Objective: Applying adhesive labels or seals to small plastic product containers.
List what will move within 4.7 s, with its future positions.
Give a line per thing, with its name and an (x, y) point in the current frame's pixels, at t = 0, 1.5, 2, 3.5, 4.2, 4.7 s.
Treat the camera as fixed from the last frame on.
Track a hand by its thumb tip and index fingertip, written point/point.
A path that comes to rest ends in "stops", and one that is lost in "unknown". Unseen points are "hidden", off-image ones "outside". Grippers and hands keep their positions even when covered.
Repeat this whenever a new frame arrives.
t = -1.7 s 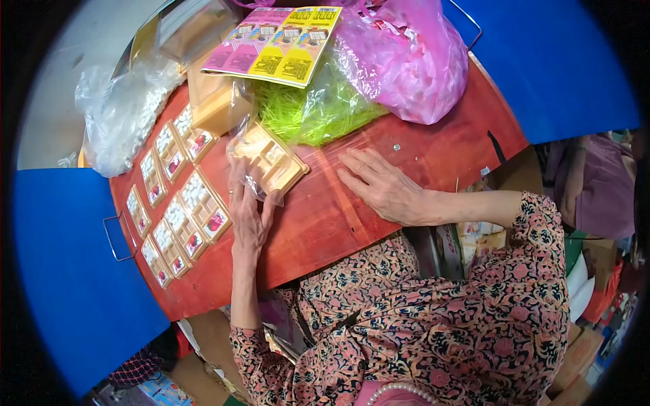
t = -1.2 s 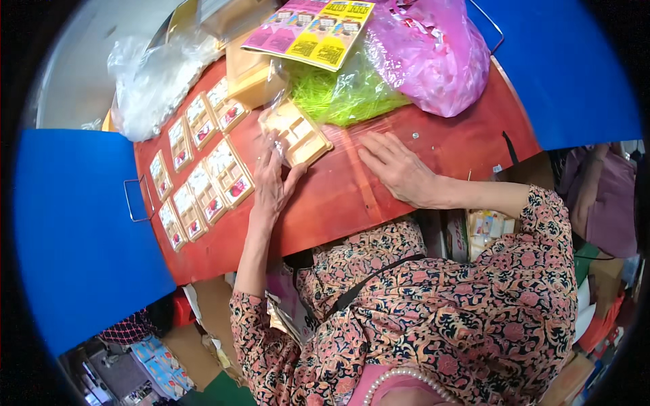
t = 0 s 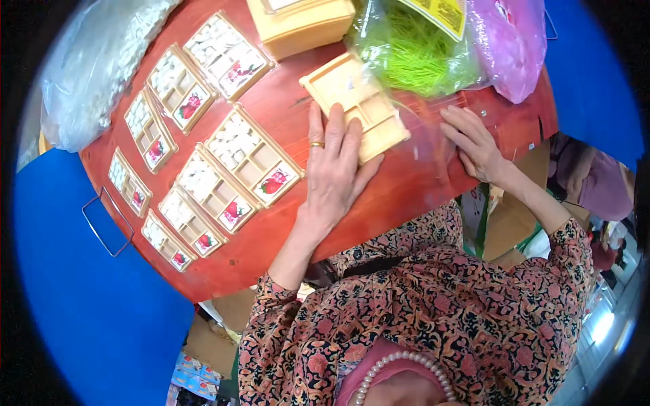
empty beige compartment tray: (355, 109) (332, 100) (339, 104) (290, 104) outside outside
pink and yellow label sheets: (437, 12) (437, 12) (437, 12) (437, 12) (437, 12) outside
left hand: (373, 156)/(355, 123) (341, 147)/(331, 115) (347, 150)/(336, 127) (310, 164)/(272, 153) (292, 30)/(250, 0) (291, 25)/outside
right hand: (464, 145)/(445, 125) (437, 152)/(424, 141) (392, 142)/(378, 113) outside (323, 1)/outside outside

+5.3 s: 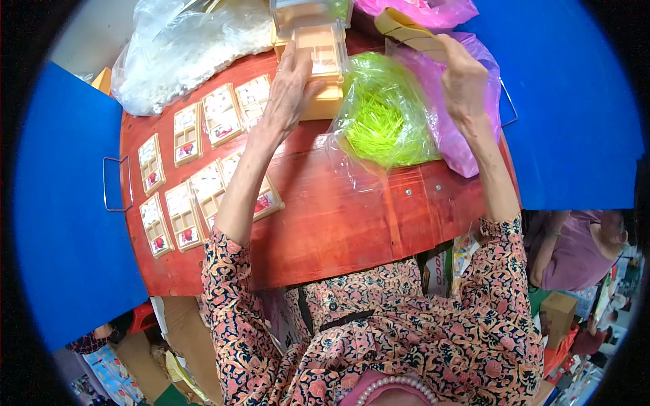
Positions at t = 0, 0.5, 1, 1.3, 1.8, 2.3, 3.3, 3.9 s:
clear plastic lid: (317, 49) (318, 64) stops
pink and yellow label sheets: (411, 33) (414, 113) (415, 137) (416, 139) (431, 140) (426, 162) (405, 127) (422, 128)
pink adhesive label: (364, 70) (382, 102) (380, 127) (384, 126) (389, 126) (384, 157) (389, 154) (376, 138)
left hand: (320, 81)/(311, 50) (315, 93)/(290, 53) (377, 133)/(367, 125) (385, 145)/(386, 143) (385, 147)/(389, 140) (390, 184)/(391, 166) (369, 134)/(375, 133) (369, 141)/(384, 143)
right hand: (450, 59)/(439, 38) (424, 162)/(416, 144) (417, 188)/(412, 171) (415, 191)/(414, 176) (490, 134)/(501, 121) (461, 152)/(450, 142) (399, 140)/(403, 116) (386, 152)/(385, 140)

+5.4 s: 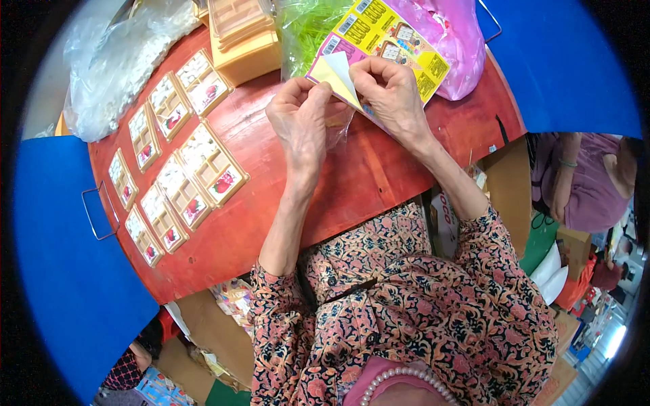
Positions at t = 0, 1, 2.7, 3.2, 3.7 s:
pink and yellow label sheets: (384, 49) (462, 59) (376, 35) stops
pink adhesive label: (347, 83) hidden (274, 163) (312, 139) (280, 195)
filled beige candy container: (212, 163) (212, 163) (212, 163) (204, 157) (249, 151)
left hand: (324, 84)/(330, 89) (453, 118)/(445, 89) (275, 176)/(275, 146) (218, 160)/(200, 158) (266, 171)/(241, 154)
right hand: (352, 73)/(348, 79) (478, 78)/(457, 55) (314, 169)/(310, 144) (346, 158)/(343, 140) (308, 187)/(306, 181)

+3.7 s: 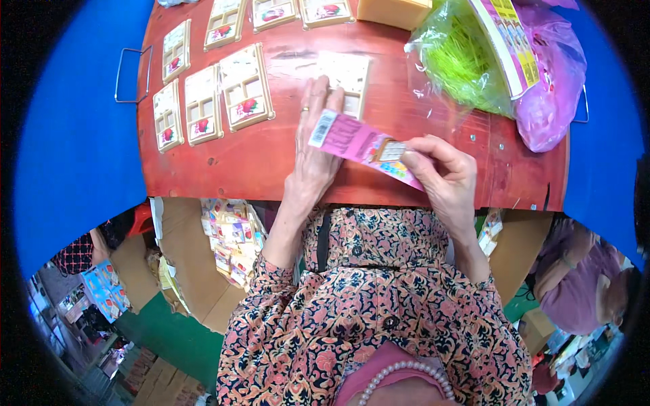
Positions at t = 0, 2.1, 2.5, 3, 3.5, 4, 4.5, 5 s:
pink adhesive label: (372, 148) (350, 118) (344, 128) (322, 176) (326, 181) (327, 182) (332, 151) (331, 136)
filled beige candy container: (343, 91) (354, 116) (351, 124) (321, 164) (322, 172) (326, 177) (329, 141) (332, 125)
left hand: (350, 120)/(339, 89) (313, 104)/(305, 114) (309, 116)/(300, 122) (293, 193)/(290, 198) (320, 199)/(311, 189) (312, 207)/(310, 190) (316, 167)/(315, 152) (306, 149)/(303, 133)
right hand: (405, 156)/(404, 150) (373, 123)/(389, 115) (373, 128)/(388, 118) (344, 159)/(358, 143) (344, 165)/(357, 151) (345, 164)/(359, 159) (355, 145)/(364, 138) (359, 135)/(366, 134)

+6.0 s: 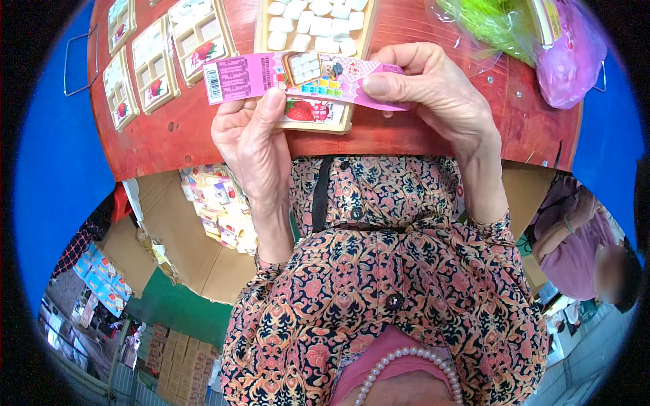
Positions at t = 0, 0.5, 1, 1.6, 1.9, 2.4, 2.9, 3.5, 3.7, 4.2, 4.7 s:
pink adhesive label: (310, 76) (312, 64) (329, 63) (339, 64) (315, 94) (370, 141) (380, 142) (380, 149) (378, 151) (365, 181) (372, 127)
filled beige candy container: (313, 57) (317, 53) (342, 48) (356, 40) (411, 71) (424, 167) (415, 170) (407, 170) (403, 170) (393, 195) (391, 148)
left hand: (274, 91)/(261, 69) (267, 82)/(258, 55) (293, 73)/(294, 43) (309, 83)/(296, 57) (337, 114)/(341, 91) (348, 150)/(343, 126) (370, 150)/(369, 134) (371, 152)/(361, 138) (368, 157)/(358, 140) (373, 176)/(349, 144) (365, 160)/(361, 109)
right hand: (373, 79)/(358, 77) (365, 68)/(359, 54) (377, 71)/(353, 39) (374, 64)/(363, 45) (385, 104)/(376, 72) (407, 143)/(390, 125) (402, 144)/(392, 127) (395, 143)/(388, 121) (394, 143)/(384, 122) (382, 167)/(371, 151) (381, 130)/(373, 121)

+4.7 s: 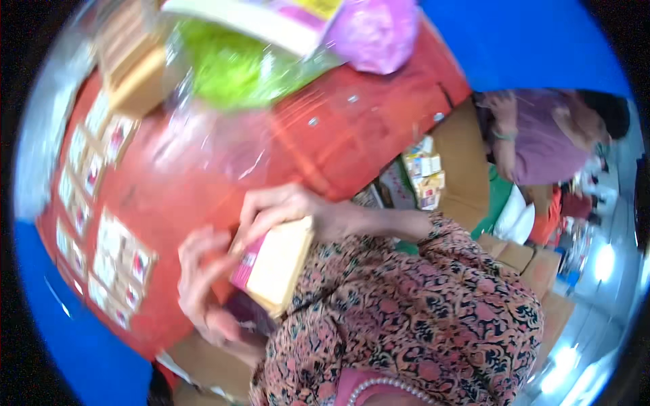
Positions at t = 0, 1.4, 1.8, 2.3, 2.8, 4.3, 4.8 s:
pink and yellow label sheets: (269, 16) (269, 16) (269, 16) (269, 16) (269, 16) (269, 16) outside
pink adhesive label: (249, 260) (235, 225) (238, 240) (224, 225) (220, 218) hidden hidden
filled beige candy container: (272, 262) (224, 215) (230, 228) (217, 220) (210, 212) (221, 319) hidden
left hand: (247, 298)/(232, 257) (237, 229)/(231, 210) (238, 241)/(223, 221) (223, 233)/(211, 215) (224, 224)/(213, 203) (192, 306)/(189, 301) (154, 367)/(142, 355)
right hand: (263, 249)/(253, 247) (246, 213)/(238, 204) (257, 226)/(253, 218) (473, 68)/(460, 57) (510, 120)/(507, 118) (362, 57)/(372, 30) (346, 43)/(339, 28)

